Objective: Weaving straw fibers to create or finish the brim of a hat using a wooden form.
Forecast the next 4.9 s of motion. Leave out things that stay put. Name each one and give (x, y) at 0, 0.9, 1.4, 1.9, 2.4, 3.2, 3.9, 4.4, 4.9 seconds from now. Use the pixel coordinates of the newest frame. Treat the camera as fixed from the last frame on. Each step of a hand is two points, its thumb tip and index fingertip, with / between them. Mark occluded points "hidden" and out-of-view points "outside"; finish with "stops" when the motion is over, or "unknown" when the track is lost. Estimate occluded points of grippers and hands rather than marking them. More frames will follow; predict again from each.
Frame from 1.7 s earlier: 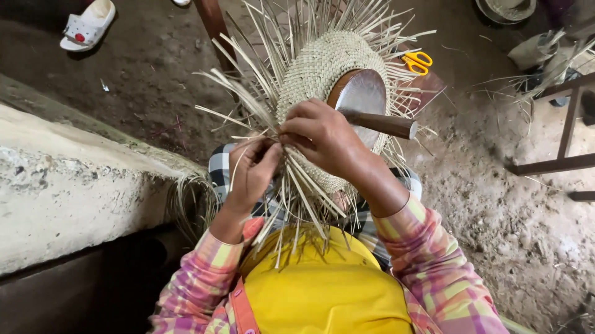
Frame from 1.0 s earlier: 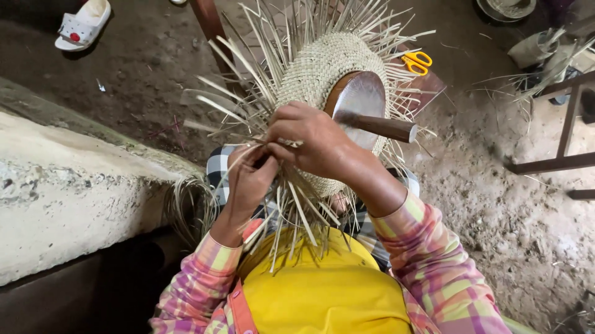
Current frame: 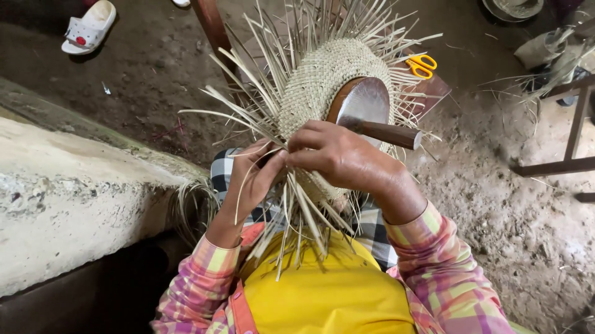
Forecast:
left hand: (286, 151)/(287, 168) (293, 149)/(298, 161) (286, 148)/(294, 153) (289, 156)/(293, 154) (291, 148)/(291, 165) (293, 150)/(295, 151) (283, 149)/(285, 143) stops
right hand: (290, 161)/(286, 165) (278, 157)/(281, 156) (296, 155)/(296, 161) (257, 139)/(267, 140) (282, 135)/(282, 136) (285, 142)/(279, 140) (299, 153)/(293, 149) (289, 159)/(282, 158) (293, 158)/(288, 157)

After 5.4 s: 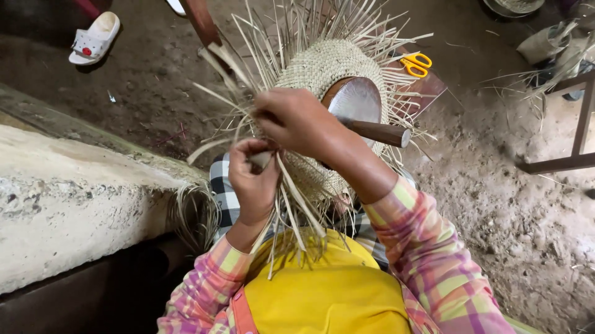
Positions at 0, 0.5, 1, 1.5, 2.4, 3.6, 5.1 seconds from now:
left hand: (281, 151)/(268, 145) (281, 148)/(272, 146) (280, 151)/(278, 141) (270, 144)/(266, 147) (276, 160)/(279, 154) (271, 156)/(280, 159) (283, 150)/(281, 162)
right hand: (262, 128)/(257, 123) (286, 143)/(279, 143) (273, 157)/(277, 156) (235, 231)/(239, 227) (267, 138)/(264, 137) (267, 147)/(271, 144) (270, 136)/(269, 137)

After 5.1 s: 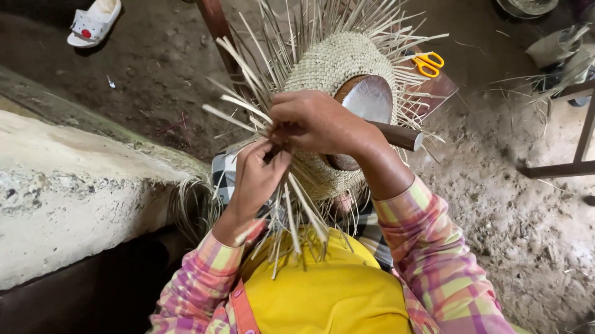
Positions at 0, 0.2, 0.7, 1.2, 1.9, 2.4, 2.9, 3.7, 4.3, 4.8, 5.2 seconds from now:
left hand: (291, 148)/(289, 160) (295, 154)/(291, 171) (291, 143)/(290, 159) (287, 148)/(287, 155) (287, 148)/(283, 156) (288, 146)/(286, 156) (271, 148)/(273, 145) (283, 148)/(287, 149) (287, 146)/(293, 151) (286, 140)/(288, 142) (284, 140)/(277, 137)
right hand: (279, 133)/(277, 135) (268, 130)/(267, 131) (295, 142)/(293, 149) (274, 116)/(270, 119) (278, 142)/(264, 142) (285, 167)/(280, 166) (258, 222)/(242, 221) (292, 155)/(294, 156) (262, 134)/(261, 132) (287, 147)/(284, 150) (289, 145)/(282, 141)

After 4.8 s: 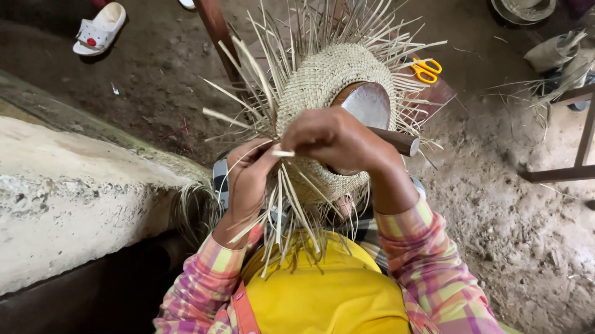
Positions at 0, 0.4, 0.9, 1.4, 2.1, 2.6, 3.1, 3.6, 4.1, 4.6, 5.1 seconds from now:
left hand: (289, 143)/(290, 146) (286, 143)/(280, 141) (284, 145)/(278, 141) (265, 150)/(271, 150) (277, 151)/(286, 149) (282, 148)/(286, 144) (286, 145)/(286, 143) (287, 146)/(287, 145) (285, 142)/(285, 146) (275, 143)/(278, 144) (268, 140)/(279, 143)
right hand: (290, 151)/(286, 153) (291, 148)/(284, 144) (279, 151)/(278, 148) (279, 160)/(275, 159) (273, 137)/(275, 136) (291, 150)/(287, 154) (271, 135)/(271, 142) (273, 141)/(267, 140) (281, 142)/(275, 140) (266, 171)/(260, 177) (270, 122)/(268, 121)

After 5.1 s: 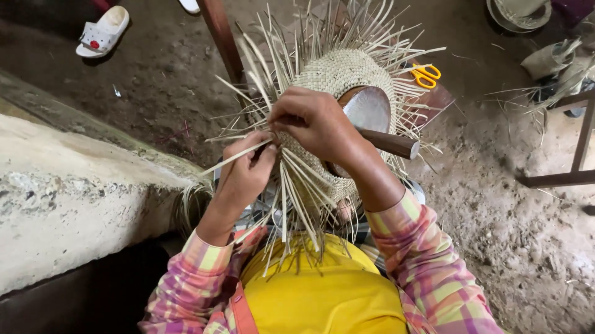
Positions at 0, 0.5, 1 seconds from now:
left hand: (271, 142)/(282, 145) (287, 140)/(283, 163) (284, 139)/(283, 156)
right hand: (273, 124)/(272, 124) (264, 106)/(257, 104) (355, 186)/(346, 189)

